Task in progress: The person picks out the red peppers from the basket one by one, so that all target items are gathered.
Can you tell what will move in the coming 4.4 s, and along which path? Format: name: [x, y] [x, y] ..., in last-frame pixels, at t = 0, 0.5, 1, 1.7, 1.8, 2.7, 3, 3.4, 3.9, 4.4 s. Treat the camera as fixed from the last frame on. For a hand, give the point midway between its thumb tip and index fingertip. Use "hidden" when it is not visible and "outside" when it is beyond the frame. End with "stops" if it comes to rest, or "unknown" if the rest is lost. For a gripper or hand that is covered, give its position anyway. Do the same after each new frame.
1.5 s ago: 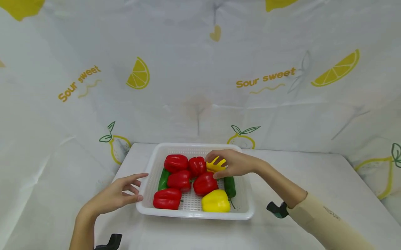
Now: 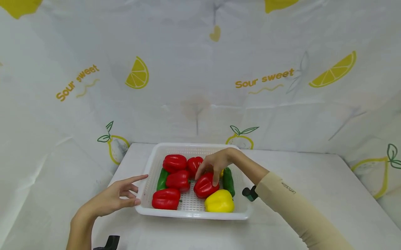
red bell pepper: [206, 185] [209, 184] [209, 184] [210, 178] [211, 177] [231, 160] [238, 157] [246, 156] [250, 159] [254, 161]
right hand: [209, 185] [210, 185] [210, 188] [211, 181] [211, 179] [235, 161] [242, 157] [250, 153] [257, 153] [259, 154]

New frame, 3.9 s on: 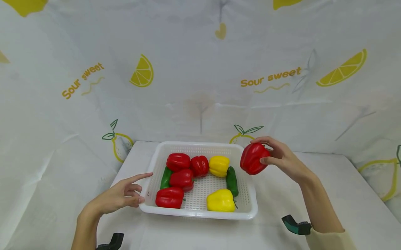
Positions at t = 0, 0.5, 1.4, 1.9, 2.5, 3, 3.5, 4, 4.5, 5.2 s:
red bell pepper: [255, 158] [258, 160] [271, 158] [274, 157] [270, 161] [271, 162] [272, 163] stops
right hand: [262, 153] [264, 154] [272, 157] [274, 156] [270, 160] [272, 160] [273, 161] [277, 160] [280, 155] [266, 146]

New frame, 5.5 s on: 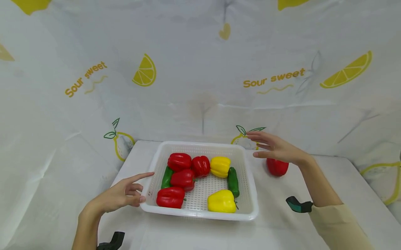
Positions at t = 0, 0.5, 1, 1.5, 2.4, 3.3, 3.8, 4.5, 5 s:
right hand: [255, 145] [232, 145] [213, 150] [206, 159] [202, 168] [201, 169] [201, 171] [202, 165] [204, 156]

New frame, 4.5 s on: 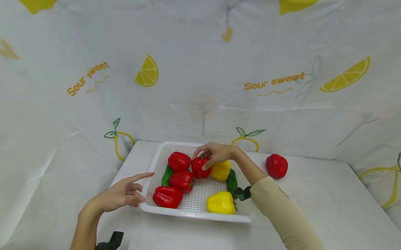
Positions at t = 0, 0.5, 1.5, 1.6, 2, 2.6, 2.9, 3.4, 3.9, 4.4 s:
red bell pepper: [201, 167] [203, 161] [221, 152] [223, 152] [231, 151] [252, 149] [265, 151] [286, 155] [300, 159] [301, 166]
right hand: [202, 166] [204, 157] [224, 147] [226, 146] [233, 151] [253, 151] [267, 152] [288, 157] [302, 161] [303, 166]

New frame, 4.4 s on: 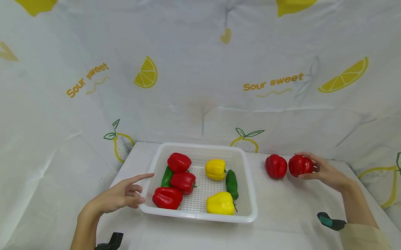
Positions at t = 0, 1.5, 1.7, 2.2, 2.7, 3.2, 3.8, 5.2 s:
right hand: [303, 167] [298, 167] [299, 167] [301, 165] [300, 149] [276, 144] [237, 144] [184, 159]

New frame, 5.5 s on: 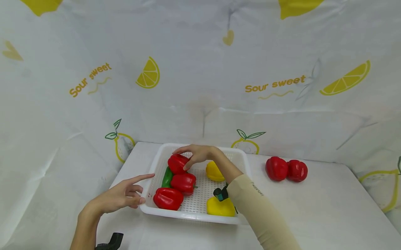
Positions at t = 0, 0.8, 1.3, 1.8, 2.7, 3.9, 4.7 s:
red bell pepper: [179, 164] [186, 170] [187, 171] [189, 170] [198, 154] [242, 149] [269, 157]
right hand: [182, 163] [189, 172] [187, 171] [190, 170] [200, 153] [249, 149] [275, 156]

